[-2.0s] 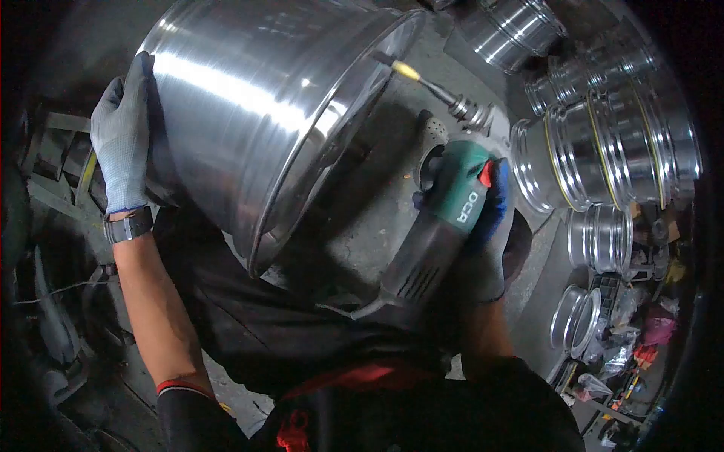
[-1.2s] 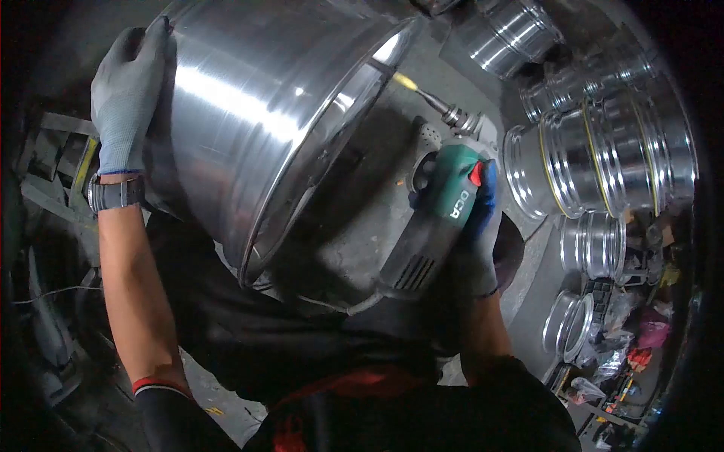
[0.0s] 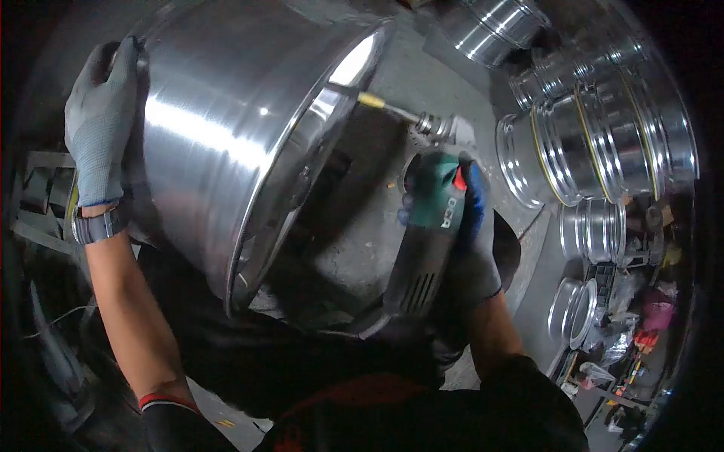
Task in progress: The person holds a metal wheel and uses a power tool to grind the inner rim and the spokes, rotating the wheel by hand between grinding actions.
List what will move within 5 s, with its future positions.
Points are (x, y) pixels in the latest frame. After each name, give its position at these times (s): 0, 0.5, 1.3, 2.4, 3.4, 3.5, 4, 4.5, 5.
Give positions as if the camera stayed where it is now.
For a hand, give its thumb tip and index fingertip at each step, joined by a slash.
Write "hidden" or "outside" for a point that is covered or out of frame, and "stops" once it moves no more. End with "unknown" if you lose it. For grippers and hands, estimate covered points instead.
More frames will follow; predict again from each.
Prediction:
green and black angle grinder: (433, 203) (433, 208) (443, 204) (431, 224) (413, 244) (415, 237) (425, 225) (427, 223) (453, 199)
left hand: (128, 39)/(119, 39) (130, 36)/(121, 39) (119, 53)/(110, 55) (109, 72)/(102, 80) (107, 76)/(100, 88) stops
right hand: (475, 161)/(432, 155) (470, 165)/(426, 166) (480, 162)/(434, 158) (477, 190)/(420, 184) (452, 211)/(403, 202) (464, 206)/(404, 200) (474, 189)/(418, 181) (476, 188)/(420, 180) (502, 163)/(449, 147)

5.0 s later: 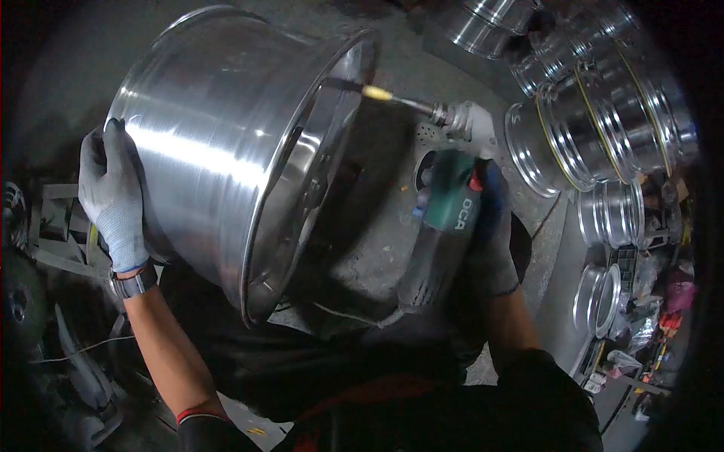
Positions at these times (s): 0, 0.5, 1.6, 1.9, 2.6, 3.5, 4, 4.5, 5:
green and black angle grinder: (450, 200) (461, 196) (470, 188) (469, 188) (468, 191) stops
right hand: (495, 158)/(442, 149) (503, 150)/(448, 146) (509, 150)/(458, 144) (507, 149)/(458, 146) (506, 153)/(458, 145) stops

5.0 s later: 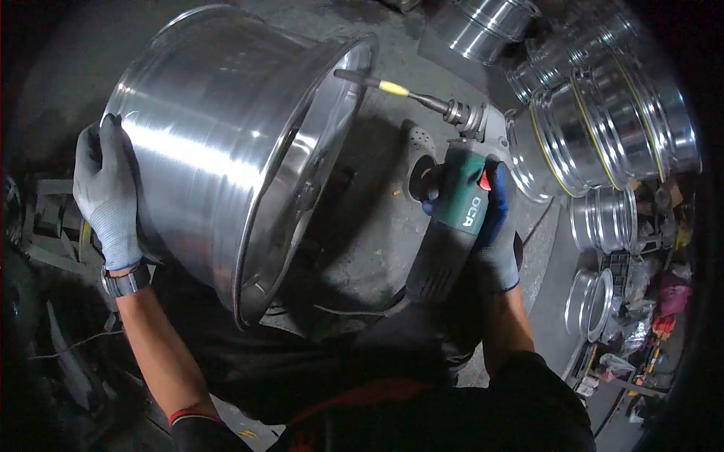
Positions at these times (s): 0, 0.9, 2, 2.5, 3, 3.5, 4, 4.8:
green and black angle grinder: (460, 198) (453, 200) (453, 201) (454, 197) (456, 192) (452, 197) (442, 208) (424, 227)
right hand: (500, 162)/(450, 154) (488, 166)/(445, 161) (485, 162)/(445, 160) (487, 155)/(443, 155) (492, 156)/(446, 150) (487, 160)/(444, 157) (483, 171)/(435, 166) (466, 187)/(422, 184)

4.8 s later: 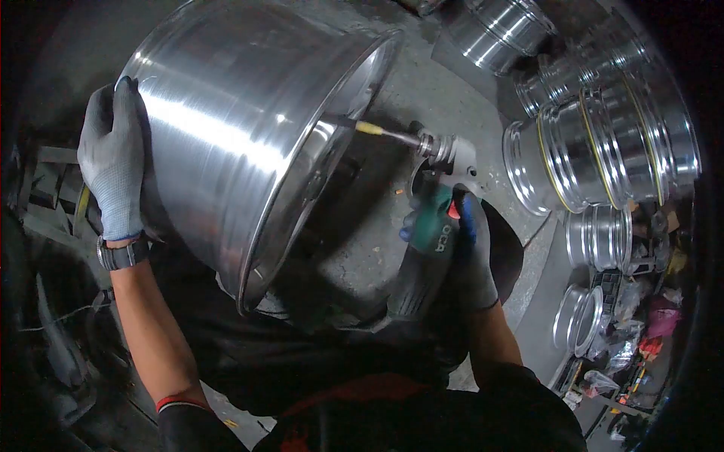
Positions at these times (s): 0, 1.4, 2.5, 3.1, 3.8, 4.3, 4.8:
green and black angle grinder: (431, 225) (450, 198) (442, 211) (422, 232) (417, 237) stops
left hand: (124, 80)/(119, 82) (123, 78)/(119, 81) (123, 79)/(118, 84) (127, 80)/(118, 84) (125, 80)/(120, 85) (117, 97)/(114, 96) (115, 109)/(116, 114)
right hand: (475, 189)/(431, 183) (494, 169)/(445, 158) (478, 178)/(433, 176) (467, 199)/(419, 190) (463, 205)/(414, 196) (464, 207)/(411, 194) (455, 211)/(412, 199)

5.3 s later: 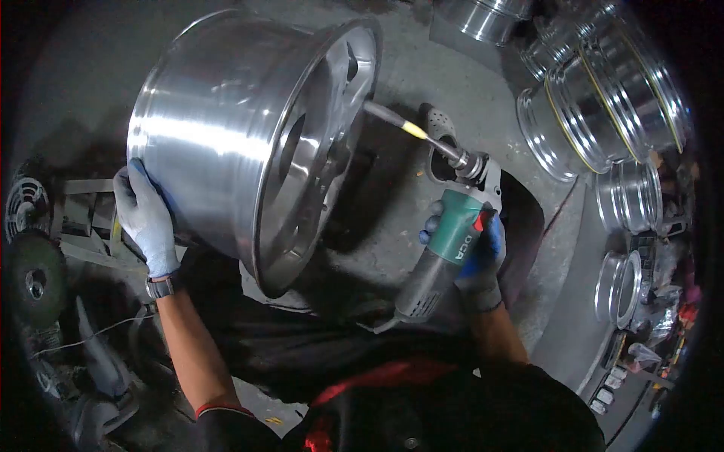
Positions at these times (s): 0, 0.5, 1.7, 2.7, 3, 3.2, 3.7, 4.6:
green and black angle grinder: (455, 231) (450, 234) (507, 180) (507, 119) (497, 128) (497, 139) (492, 141) (453, 188)
left hand: (134, 160)/(138, 164) (133, 139)/(137, 141) (383, 241)/(389, 228) (504, 66)/(479, 71) (492, 73)/(471, 76) (495, 90)/(477, 92) (501, 112)/(488, 91) (448, 142)/(427, 154)
right hand: (496, 206)/(447, 189) (490, 210)/(441, 195) (547, 140)/(492, 129) (527, 67)/(489, 55) (519, 74)/(483, 65) (514, 85)/(481, 80) (514, 93)/(479, 90) (467, 139)/(439, 141)

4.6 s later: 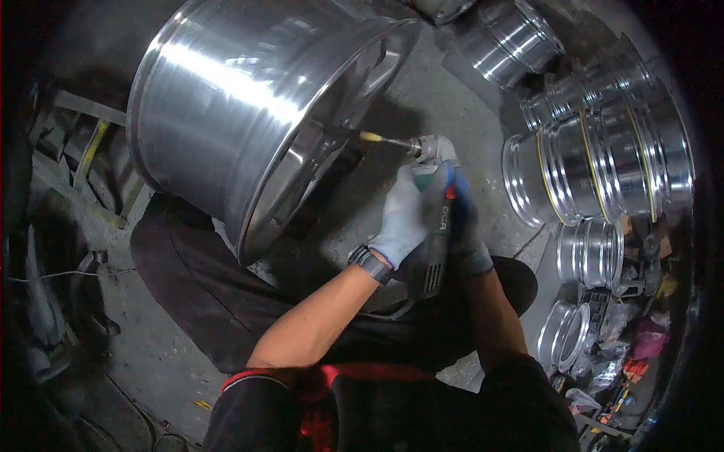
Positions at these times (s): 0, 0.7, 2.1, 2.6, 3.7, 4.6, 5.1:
green and black angle grinder: (434, 212) (436, 212) (407, 232) (424, 220) (433, 205) (457, 234) (446, 237)
left hand: (442, 167)/(415, 173) (454, 175)/(439, 168) (421, 193)/(411, 188) (447, 179)/(429, 173) (465, 170)/(434, 154) outside (183, 11)/(163, 26)
right hand: (460, 169)/(432, 164) (473, 186)/(452, 171) (431, 205)/(417, 195) (451, 193)/(430, 176) (478, 181)/(449, 157) (499, 226)/(473, 201) (487, 225)/(454, 198)

